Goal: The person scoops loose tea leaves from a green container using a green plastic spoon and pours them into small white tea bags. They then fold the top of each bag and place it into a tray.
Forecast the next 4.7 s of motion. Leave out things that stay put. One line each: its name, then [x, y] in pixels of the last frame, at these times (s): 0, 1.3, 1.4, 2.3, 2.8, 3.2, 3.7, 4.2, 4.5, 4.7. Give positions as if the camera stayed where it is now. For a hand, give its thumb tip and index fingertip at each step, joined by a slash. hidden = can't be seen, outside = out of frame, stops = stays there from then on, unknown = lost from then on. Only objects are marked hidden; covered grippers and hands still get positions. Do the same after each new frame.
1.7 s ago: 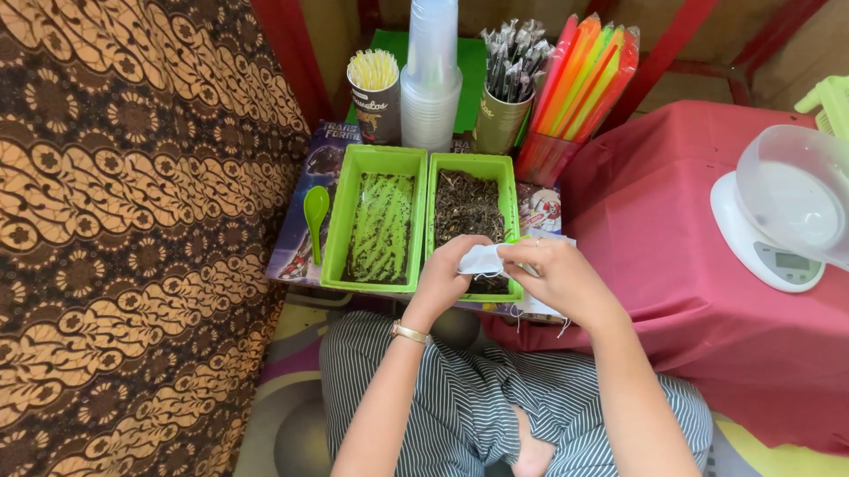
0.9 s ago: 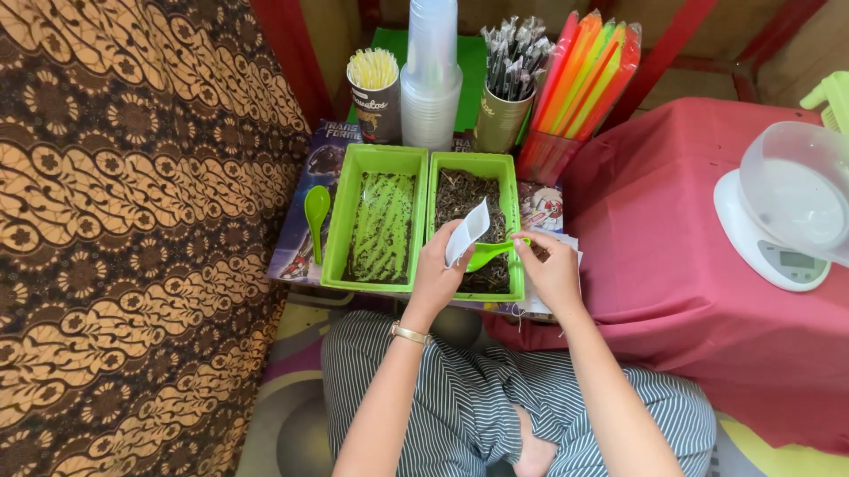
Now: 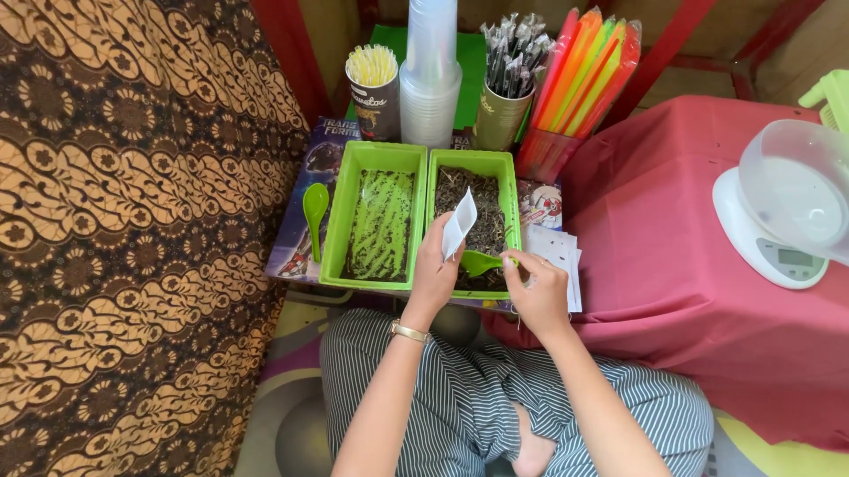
white tea bag: [459, 224] [475, 236] [476, 236] [462, 225] [453, 222] [457, 225] [474, 238] [470, 230] stops
green plastic spoon: [487, 262] [541, 211] [539, 211] [532, 205] [490, 257] [486, 248] [512, 226] stops
left hand: [460, 233]/[457, 215] [472, 255]/[467, 219] [472, 254]/[467, 219] [462, 235]/[467, 218] [452, 230]/[465, 234] [464, 232]/[468, 238] [492, 259]/[474, 222] [493, 243]/[462, 269] [489, 260]/[476, 254] [474, 256]/[470, 243]
right hand: [508, 261]/[502, 256] [594, 209]/[583, 206] [589, 209]/[580, 206] [588, 225]/[579, 215] [522, 251]/[514, 246] [503, 248]/[498, 222] [500, 246]/[493, 231] [506, 245]/[503, 237] [497, 250]/[493, 239] [498, 251]/[492, 239]

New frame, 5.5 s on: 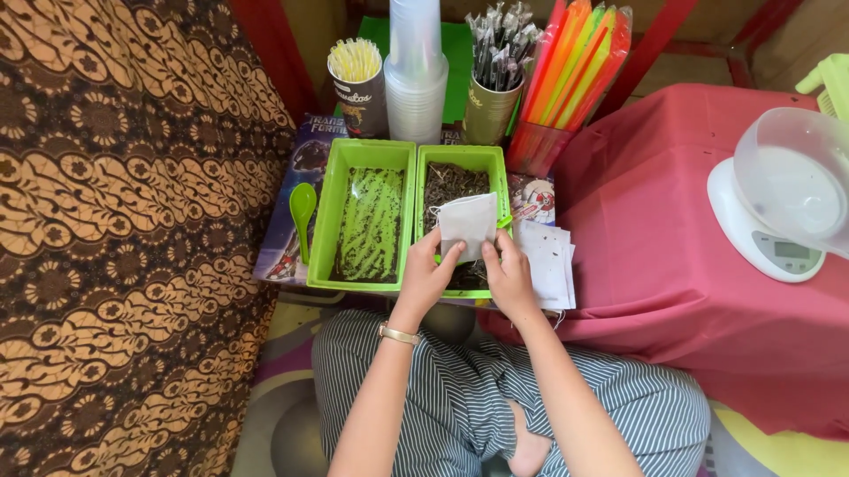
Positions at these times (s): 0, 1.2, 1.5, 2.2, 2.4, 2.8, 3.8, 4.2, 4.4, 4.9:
white tea bag: [467, 225] [469, 231] [465, 228] [471, 239] [470, 241] [466, 244] [458, 240] stops
green plastic spoon: [503, 223] [503, 223] [503, 223] hidden hidden hidden [483, 245] [478, 251] [483, 230] [480, 234]
left hand: [458, 246]/[459, 227] [462, 246]/[464, 235] [467, 250]/[463, 235] [475, 258]/[464, 247] [469, 258]/[466, 236] [460, 253]/[464, 232] [453, 248]/[462, 237] stops
right hand: [487, 243]/[483, 249] [485, 241]/[485, 248] [483, 242]/[480, 248] [491, 235]/[492, 212] [478, 243]/[474, 238] [483, 255]/[478, 251] [503, 245]/[513, 241] [501, 252]/[486, 241] [510, 238]/[496, 227] [493, 263]/[479, 251]

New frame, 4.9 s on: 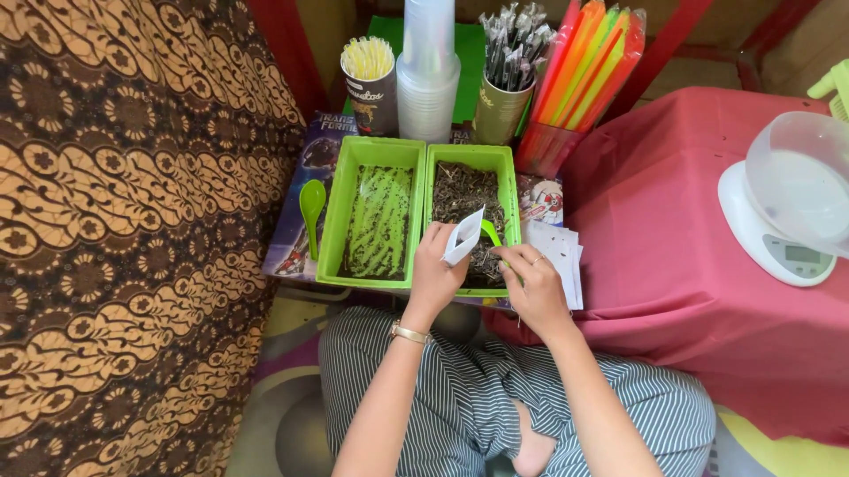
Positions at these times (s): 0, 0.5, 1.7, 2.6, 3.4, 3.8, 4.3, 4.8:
white tea bag: [463, 237] [459, 234] [467, 231] [467, 237] [466, 239] [462, 232] [466, 233] [480, 230]
green plastic spoon: [491, 233] [488, 248] [532, 218] [527, 230] [495, 220] [509, 227] [488, 245] [515, 226]
left hand: [464, 244]/[470, 234] [461, 242]/[467, 232] [467, 248]/[460, 227] [463, 248]/[456, 238] [468, 253]/[458, 203] [466, 245]/[459, 205] [463, 245]/[465, 208] [457, 251]/[459, 218]
right hand: [503, 262]/[490, 250] [509, 264]/[496, 256] [592, 223]/[577, 220] [584, 227]/[568, 226] [529, 241]/[515, 235] [554, 231]/[544, 221] [503, 245]/[506, 221] [503, 238]/[495, 240]

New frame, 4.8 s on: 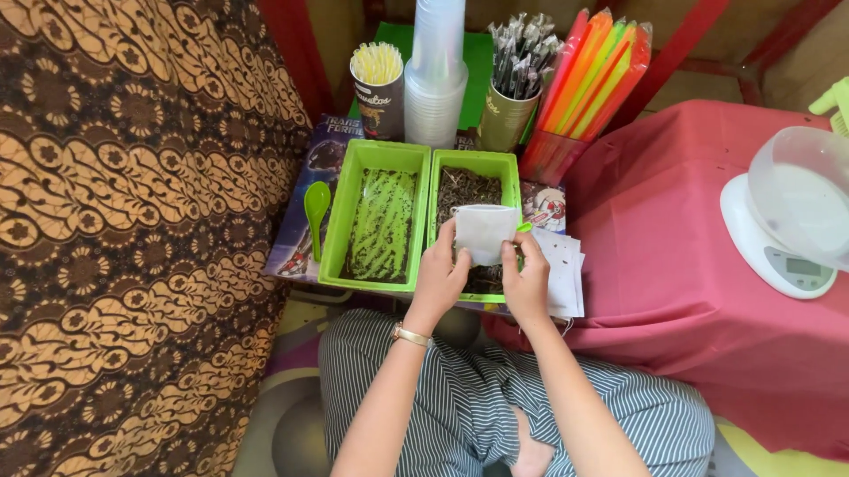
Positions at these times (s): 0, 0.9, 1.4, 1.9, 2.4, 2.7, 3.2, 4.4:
left hand: [461, 254]/[463, 221] [469, 250]/[473, 237] [459, 246]/[468, 229] [480, 255]/[471, 240] [469, 254]/[462, 222] [478, 258]/[470, 230] [479, 256]/[477, 245] [468, 243]/[470, 246]
right hand: [507, 242]/[499, 244] [488, 258]/[499, 231] [494, 247]/[495, 233] [494, 247]/[494, 235] [489, 252]/[492, 244] [487, 253]/[490, 249] [493, 247]/[489, 250] [504, 240]/[501, 254]

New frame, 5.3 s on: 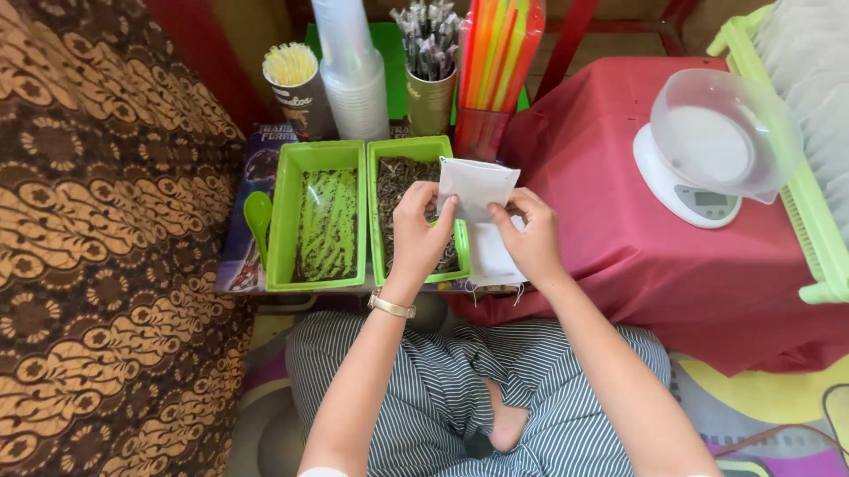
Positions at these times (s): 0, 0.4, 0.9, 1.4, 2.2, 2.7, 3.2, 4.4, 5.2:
white tea bag: [475, 189] [749, 126] [768, 125] [740, 114] [731, 111] [754, 103] outside outside outside
left hand: [454, 197]/[452, 198] [701, 132]/[692, 124] [710, 127]/[708, 123] [677, 107]/[679, 92] [685, 112]/[687, 108] [706, 99]/[726, 65] outside [842, 199]/outside [497, 273]/[500, 271]
right hand: [492, 208]/[494, 202] [768, 148]/[786, 138] [798, 152]/[799, 130] [816, 153]/[808, 136] [753, 123]/[768, 101] [777, 120]/[781, 78] outside outside [518, 275]/[512, 260]

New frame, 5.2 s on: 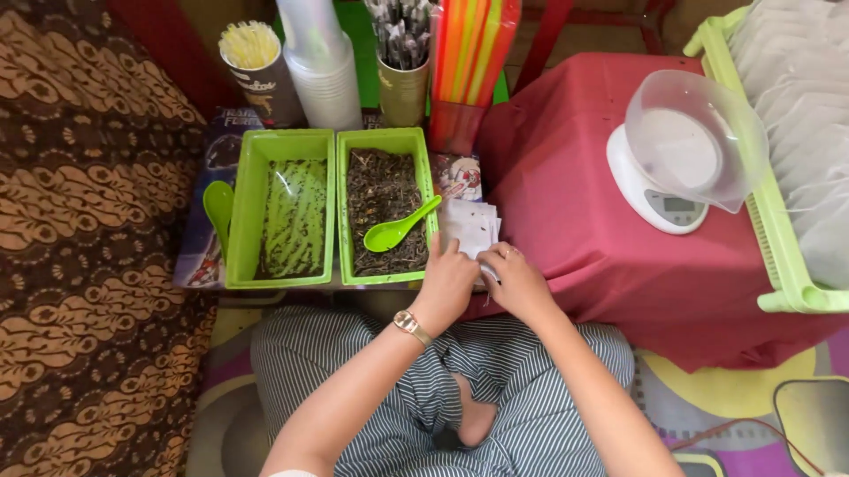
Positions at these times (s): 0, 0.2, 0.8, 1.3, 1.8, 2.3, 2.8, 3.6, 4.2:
white tea bag: [468, 231] [468, 231] [472, 238] [472, 236] [473, 238] [421, 200] [387, 214] [381, 230] [386, 228]
left hand: [466, 274]/[469, 273] [468, 279]/[472, 278] [478, 274]/[479, 272] [477, 272]/[477, 267] [479, 252]/[474, 252] [428, 228]/[424, 229] [385, 236]/[386, 238] [385, 252]/[374, 237] [376, 251]/[368, 235]
right hand: [487, 276]/[480, 260] [485, 285]/[478, 264] [503, 275]/[486, 274] [498, 270]/[492, 247] [509, 250]/[513, 238] [433, 230]/[436, 219] [412, 237]/[407, 223] [405, 245]/[408, 245] [414, 244]/[414, 237]

